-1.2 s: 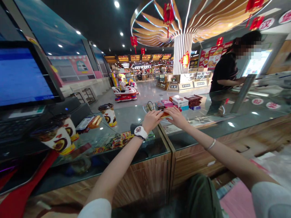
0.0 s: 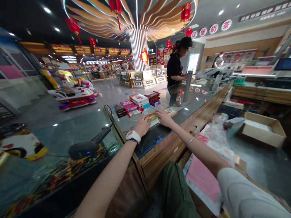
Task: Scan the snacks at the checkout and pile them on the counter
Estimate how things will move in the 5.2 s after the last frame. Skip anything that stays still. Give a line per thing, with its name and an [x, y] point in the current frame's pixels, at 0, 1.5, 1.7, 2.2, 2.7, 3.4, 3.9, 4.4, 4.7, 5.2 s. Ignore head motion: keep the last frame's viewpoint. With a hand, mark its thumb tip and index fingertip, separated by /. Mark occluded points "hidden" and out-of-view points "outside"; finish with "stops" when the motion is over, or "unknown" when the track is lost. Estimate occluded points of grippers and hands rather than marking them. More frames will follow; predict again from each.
orange snack bar: [152, 116] [146, 110] [146, 110] [147, 114] stops
white and yellow snack cup with brown lid: [23, 144] [23, 144] [23, 144] [23, 144] [23, 144] [23, 144] [23, 144] [23, 144] [25, 150] [31, 149]
left hand: [149, 123]/[150, 118] [148, 118]/[146, 113] [146, 119]/[143, 118] [146, 120]/[141, 118] [146, 120]/[142, 115] [119, 134]/[117, 123] [58, 171]/[54, 159] [2, 171]/outside outside [27, 168]/[15, 155]
right hand: [158, 118]/[153, 114] [150, 115]/[146, 111] [148, 115]/[146, 111] [147, 116]/[146, 111] [147, 116]/[146, 110] [125, 125]/[120, 116] [68, 160]/[52, 147] [42, 162]/[44, 140] [35, 165]/[40, 142] [39, 168]/[48, 143]

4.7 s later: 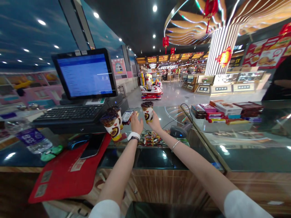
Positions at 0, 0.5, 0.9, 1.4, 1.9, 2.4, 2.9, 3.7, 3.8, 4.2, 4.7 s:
white and yellow snack cup with brown lid: [148, 111] [149, 112] [146, 110] [164, 101] [180, 105] [185, 105] [186, 106] [182, 111] stops
left hand: [141, 118]/[137, 111] [147, 120]/[144, 112] unknown
right hand: [149, 121]/[152, 110] [149, 123]/[153, 112] [150, 125]/[151, 111] [168, 117]/[169, 101] [179, 116]/[181, 105] [183, 112]/[184, 108] [182, 112]/[184, 109] [186, 116]/[180, 106] [186, 116]/[180, 106] [184, 118]/[179, 107] [182, 117]/[176, 109]

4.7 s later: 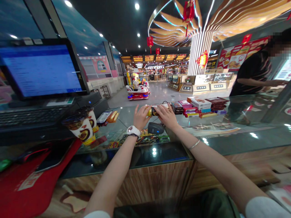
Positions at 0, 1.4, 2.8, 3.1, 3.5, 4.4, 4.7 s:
dark gray barcode scanner: [156, 128] [156, 128] [156, 128] [156, 128] [156, 128] [156, 128] [160, 111]
white and yellow snack cup with brown lid: [158, 110] [158, 110] [159, 112] [159, 112] [157, 110] [156, 109] [150, 107]
left hand: [150, 114]/[152, 106] [149, 115]/[152, 109] [152, 117]/[152, 108] [152, 118]/[153, 110] [148, 116]/[148, 109] [147, 116]/[146, 109] [144, 115]/[143, 108]
right hand: [160, 115]/[154, 108] [160, 117]/[155, 107] [162, 116]/[158, 107] [161, 116]/[158, 107] [163, 115]/[157, 106] [163, 129]/[154, 125] [162, 120]/[159, 113]

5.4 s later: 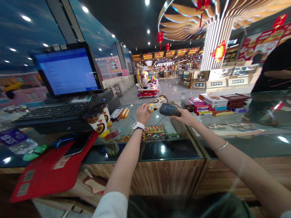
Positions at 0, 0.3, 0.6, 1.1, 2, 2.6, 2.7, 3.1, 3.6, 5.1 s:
dark gray barcode scanner: [169, 110] [169, 110] [169, 110] [167, 111] [162, 128] [163, 125] stops
white and yellow snack cup with brown lid: [158, 104] [158, 104] [159, 104] [159, 103] [160, 102] [165, 100] [168, 99] [194, 100] [210, 99] [193, 102]
left hand: [150, 111]/[150, 107] [150, 111]/[151, 106] [150, 112]/[151, 107] [150, 111]/[151, 106] [151, 110]/[151, 105] [157, 110]/[155, 103] [160, 109]/[157, 103] [184, 112]/[181, 105] [199, 114]/[198, 102] [186, 119]/[190, 112]
right hand: [170, 117]/[171, 113] [169, 118]/[171, 114] [169, 117]/[171, 114] [170, 119]/[168, 112] [170, 127]/[161, 124] [171, 118]/[166, 111] [172, 113]/[171, 107] [193, 106]/[195, 105] [206, 107]/[214, 97] [198, 121]/[191, 112]

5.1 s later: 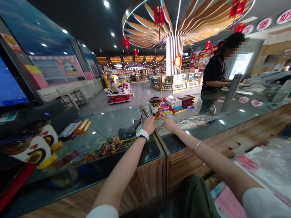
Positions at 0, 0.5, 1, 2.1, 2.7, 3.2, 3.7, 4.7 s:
white and yellow snack cup with brown lid: [31, 151] [31, 151] [31, 151] [31, 151] [34, 156] [41, 154] [45, 155] [96, 121]
left hand: [153, 123]/[156, 117] [153, 123]/[156, 116] [154, 123]/[157, 116] [95, 150]/[93, 138] [39, 179]/[28, 167] [47, 177]/[23, 164] [49, 176]/[22, 165] [103, 132]/[84, 120]
right hand: [164, 124]/[157, 116] [164, 123]/[158, 116] [164, 123]/[158, 116] [111, 145]/[102, 134] [62, 167]/[52, 156] [56, 168]/[56, 149] [60, 167]/[55, 151] [107, 131]/[103, 116]

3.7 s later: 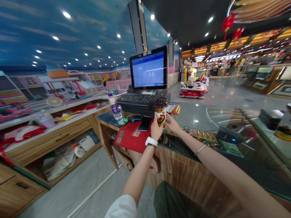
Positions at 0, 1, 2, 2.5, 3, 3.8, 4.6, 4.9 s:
white and yellow snack cup with brown lid: [161, 113] [198, 103] [225, 103] [232, 109] [233, 110] stops
left hand: [162, 125]/[155, 113] [203, 114]/[192, 99] [213, 111]/[216, 102] [222, 116]/[226, 107] [216, 116]/[223, 107] [222, 116]/[222, 105] stops
right hand: [164, 123]/[164, 112] [205, 115]/[207, 100] [243, 112]/[255, 95] [242, 115]/[232, 105] [241, 119]/[237, 105] [243, 118]/[236, 106] [237, 118]/[235, 105] [239, 117]/[234, 107]

